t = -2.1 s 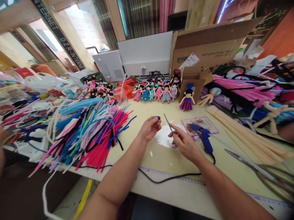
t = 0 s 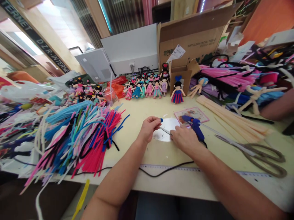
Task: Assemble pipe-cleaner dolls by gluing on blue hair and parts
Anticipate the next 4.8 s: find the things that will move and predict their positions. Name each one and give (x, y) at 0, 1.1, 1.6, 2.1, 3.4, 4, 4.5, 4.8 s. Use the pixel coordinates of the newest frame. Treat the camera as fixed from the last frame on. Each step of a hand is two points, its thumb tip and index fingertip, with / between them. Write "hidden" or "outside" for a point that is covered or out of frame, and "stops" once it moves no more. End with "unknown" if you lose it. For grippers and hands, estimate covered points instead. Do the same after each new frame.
blue pipe-cleaner coil: (161, 120) (167, 123) (167, 122) (167, 122) (163, 121) (156, 117) (155, 115) (153, 118)
small black-handled scissors: (170, 133) (176, 138) stops
large grey-handled scissors: (248, 150) (248, 150) (248, 150) (248, 150) (248, 150) (254, 153) (262, 156) (222, 171)
left hand: (162, 120)/(160, 121) (167, 123)/(164, 123) (167, 123)/(164, 123) (169, 125)/(167, 122) (163, 121)/(161, 122) (157, 117)/(155, 116) (156, 116)/(154, 115) (153, 119)/(152, 118)
right hand: (173, 134)/(173, 136) (169, 124)/(166, 125) (169, 123)/(167, 118) (169, 123)/(168, 126) (171, 125)/(171, 128) (259, 158)/(245, 150) (267, 162)/(258, 146) (222, 173)/(210, 157)

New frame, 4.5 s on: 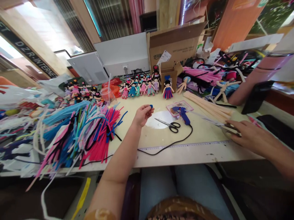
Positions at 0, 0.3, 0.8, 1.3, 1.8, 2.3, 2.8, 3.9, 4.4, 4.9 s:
blue pipe-cleaner coil: (151, 106) (149, 109) (144, 109) (148, 110) (148, 110) (148, 110) (148, 112) (145, 110) (151, 113) (151, 114)
large grey-handled scissors: (227, 128) (200, 137) (159, 118) (159, 118) (160, 118) (161, 117) (161, 118) (195, 136) (218, 134) (218, 134)
left hand: (152, 107)/(150, 106) (149, 110)/(148, 109) (145, 109)/(144, 109) (147, 109)/(146, 111) (148, 110)/(147, 111) (148, 110)/(147, 111) (149, 112)/(147, 112) (146, 110)/(144, 110) (151, 112)/(151, 111) (151, 111)/(151, 110)
right hand: (231, 132)/(225, 123) (201, 140)/(193, 132) (156, 124)/(155, 114) (156, 124)/(155, 116) (157, 124)/(156, 117) (158, 122)/(156, 117) (159, 124)/(157, 118) (197, 141)/(193, 132) (198, 137)/(195, 136) (150, 114)/(154, 114)

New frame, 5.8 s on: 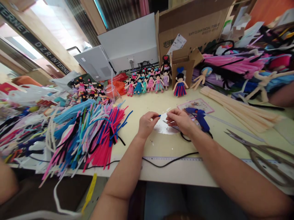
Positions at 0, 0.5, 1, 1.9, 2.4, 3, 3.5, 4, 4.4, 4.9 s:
small black-handled scissors: (181, 132) (181, 132) hidden hidden hidden hidden hidden hidden hidden (173, 126)
left hand: (159, 118)/(159, 117) (153, 119)/(156, 115) (159, 120)/(162, 120) (151, 113)/(151, 113) (157, 116)/(157, 117) (157, 121)/(157, 121) (157, 119)/(157, 120) (159, 122)/(157, 123) (160, 120)/(158, 121) (150, 115)/(149, 117)
right hand: (166, 114)/(169, 116) (164, 116)/(166, 118) (162, 119)/(163, 122) (163, 120)/(155, 113) (173, 122)/(158, 115) (172, 124)/(156, 119) (173, 123)/(158, 119) (172, 125)/(158, 122) (172, 123)/(158, 120) (177, 127)/(176, 125)

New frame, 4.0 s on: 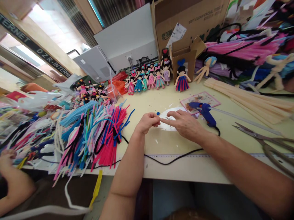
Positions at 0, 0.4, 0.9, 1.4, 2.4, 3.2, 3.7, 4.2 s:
small black-handled scissors: hidden hidden (176, 123) (181, 119) (184, 121) (182, 130) stops
left hand: (161, 119)/(159, 120) (162, 118)/(160, 118) (152, 113)/(151, 114) (166, 114)/(167, 116) (173, 112)/(172, 115) (162, 54)/(157, 57) (180, 47)/(180, 48) (172, 57)/(177, 54)
right hand: (175, 121)/(160, 119) (175, 120)/(160, 118) (181, 123)/(180, 122) (183, 120)/(180, 118) (184, 119)/(182, 117) (182, 124)/(176, 119) (181, 123)/(175, 120) (181, 122)/(174, 115)

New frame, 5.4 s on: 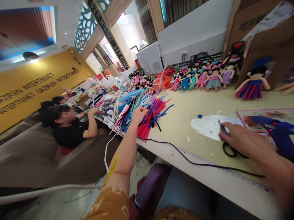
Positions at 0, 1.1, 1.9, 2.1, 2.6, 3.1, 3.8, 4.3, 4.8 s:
short blue pipe cleaner: hidden hidden (214, 123) (213, 126) (210, 129) (212, 126) (214, 120) (212, 122) (213, 123)
left hand: (147, 110)/(145, 112) (145, 114)/(143, 115) (206, 119)/(208, 120) (205, 127)/(208, 128) (208, 130)/(208, 131) (207, 128)/(207, 130) (214, 117)/(211, 119) (209, 122)/(208, 122) (210, 123)/(208, 126)
right hand: (222, 131)/(222, 128) (223, 127)/(224, 124) (225, 126)/(221, 127) (218, 128)/(217, 126) (218, 128)/(218, 132) (218, 125)/(219, 128) (212, 123)/(215, 127) (218, 123)/(215, 126) (220, 122)/(219, 126)

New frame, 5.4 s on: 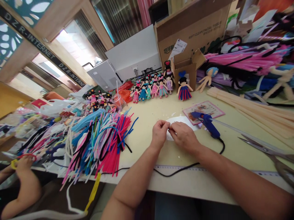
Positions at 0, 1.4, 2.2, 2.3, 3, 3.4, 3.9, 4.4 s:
left hand: (169, 123)/(168, 126) (170, 126)/(168, 128) (171, 133)/(169, 134) (171, 134)/(170, 135) (170, 125)/(168, 128) (169, 123)/(170, 127) (172, 133)/(170, 133) (171, 126)/(169, 128)

